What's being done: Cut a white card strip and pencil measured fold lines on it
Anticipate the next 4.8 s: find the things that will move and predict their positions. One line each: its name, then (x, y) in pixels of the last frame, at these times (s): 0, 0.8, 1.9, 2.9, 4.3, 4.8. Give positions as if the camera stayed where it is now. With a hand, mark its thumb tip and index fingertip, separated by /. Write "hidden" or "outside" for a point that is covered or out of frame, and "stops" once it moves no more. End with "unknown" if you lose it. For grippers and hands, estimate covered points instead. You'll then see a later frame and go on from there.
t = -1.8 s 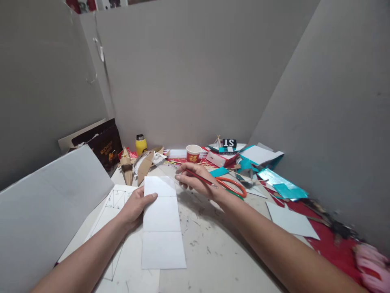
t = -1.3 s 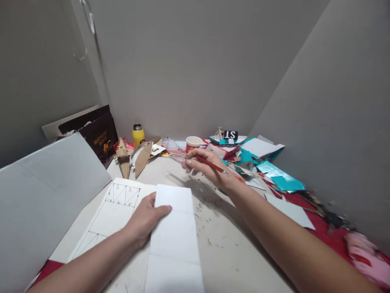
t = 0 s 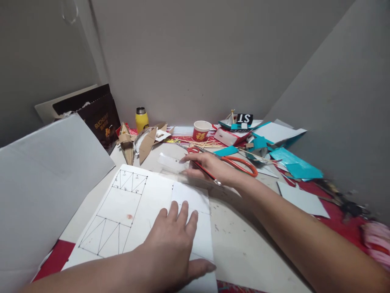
clear plastic ruler: (174, 164) (166, 170) (150, 172) (152, 172) (145, 174) (142, 174)
red pencil: (206, 172) (202, 177) (188, 180) (187, 179) (182, 179) (177, 180)
left hand: (215, 270)/(195, 212) (156, 161)/(154, 161) (127, 149)/(130, 155) (132, 155)/(133, 158) unknown
right hand: (182, 172)/(180, 166) (180, 181)/(172, 173) (171, 174)/(169, 176) (173, 173)/(171, 173) (167, 174)/(165, 175) (162, 175)/(161, 176)

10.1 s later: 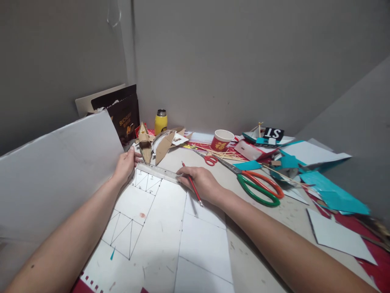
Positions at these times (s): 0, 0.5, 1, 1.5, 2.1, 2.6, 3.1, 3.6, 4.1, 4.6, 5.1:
clear plastic ruler: (158, 173) (158, 173) (158, 172) (157, 173) (158, 171) (211, 151) (215, 193) (223, 193) (219, 192) (219, 196) (220, 191)
red pencil: (193, 185) (192, 185) (192, 184) (192, 184) (193, 182) (256, 169) (277, 220) (278, 216) (275, 220) (273, 218) (265, 209)
left hand: (135, 144)/(142, 158) (135, 144)/(141, 157) (136, 146)/(140, 156) (137, 146)/(142, 158) (138, 147)/(142, 159) (148, 145)/(147, 150) (194, 182)/(192, 179) (203, 185)/(202, 187) (198, 181)/(196, 187) (195, 188)/(197, 189) (197, 186)/(191, 191)
right hand: (180, 178)/(176, 177) (179, 177)/(176, 177) (179, 178)/(176, 177) (180, 178)/(177, 176) (179, 177)/(179, 179) (229, 162)/(234, 166) (246, 202)/(250, 209) (249, 201)/(249, 204) (249, 203)/(245, 203) (246, 201)/(243, 205) (246, 199)/(241, 191)

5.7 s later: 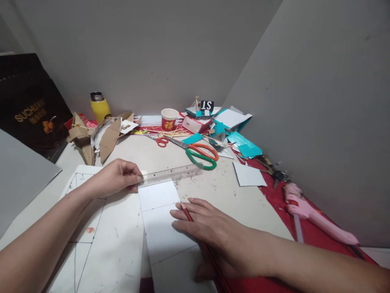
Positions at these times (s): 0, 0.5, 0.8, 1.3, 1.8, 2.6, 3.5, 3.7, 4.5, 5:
red pencil: (204, 244) (203, 244) (202, 245) (201, 239) (199, 240) (199, 237) (198, 236) (199, 238) (196, 231) (210, 245)
right hand: (199, 276)/(174, 226) (198, 277)/(173, 227) (198, 283)/(173, 226) (198, 282)/(173, 229) (197, 278)/(171, 228) (197, 280)/(172, 228) (199, 283)/(172, 228) (197, 281)/(172, 229) (198, 280)/(172, 229) (201, 259)/(173, 224)

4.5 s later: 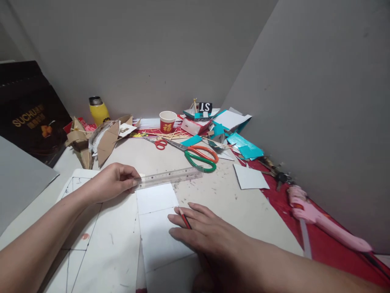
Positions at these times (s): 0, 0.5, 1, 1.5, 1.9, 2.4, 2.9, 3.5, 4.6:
clear plastic ruler: (168, 177) (167, 177) (165, 180) (164, 179) (165, 179) (165, 179) (165, 179) (165, 179) (160, 176)
red pencil: (194, 237) (208, 253) (190, 187) (186, 189) (186, 188) (185, 189) (186, 189) (185, 189) (204, 194)
right hand: (197, 291)/(169, 235) (199, 268)/(169, 230) (161, 184)/(159, 186) (161, 189)/(159, 190) (162, 188)/(159, 191) (162, 189)/(160, 192) (162, 189)/(160, 193) (162, 189)/(160, 192) (175, 171)/(167, 170)

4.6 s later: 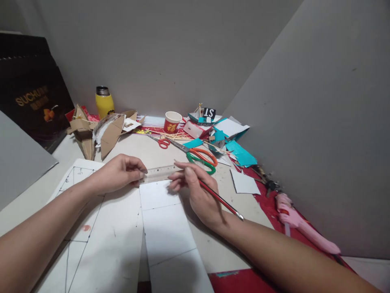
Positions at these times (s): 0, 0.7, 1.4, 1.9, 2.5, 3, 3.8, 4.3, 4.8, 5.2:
white card strip: (165, 230) (165, 230) (165, 230) (165, 230) (165, 230) (165, 230) (165, 230) (165, 230) (173, 245) (175, 246)
clear plastic ruler: (168, 173) (159, 179) (203, 144) (201, 193) (201, 184) (201, 186) (183, 203) (183, 218) (180, 228) (177, 225)
red pencil: (211, 192) (189, 190) (240, 185) (235, 224) (234, 216) (243, 220) (212, 217) (228, 240) (222, 250) (216, 246)
left hand: (147, 173)/(146, 177) (149, 163)/(144, 170) (150, 175)/(150, 169) (150, 181)/(151, 174) (150, 179)/(150, 182) (155, 184)/(154, 186) (171, 193)/(162, 195) (172, 187)/(164, 200) (181, 287)/(188, 266) (182, 279)/(174, 242)
right hand: (184, 169)/(175, 167) (167, 183)/(162, 171) (208, 174)/(203, 151) (206, 218)/(200, 192) (209, 211)/(202, 181) (215, 211)/(202, 185) (194, 212)/(182, 189) (207, 226)/(193, 211) (203, 233)/(189, 223) (200, 229)/(184, 221)

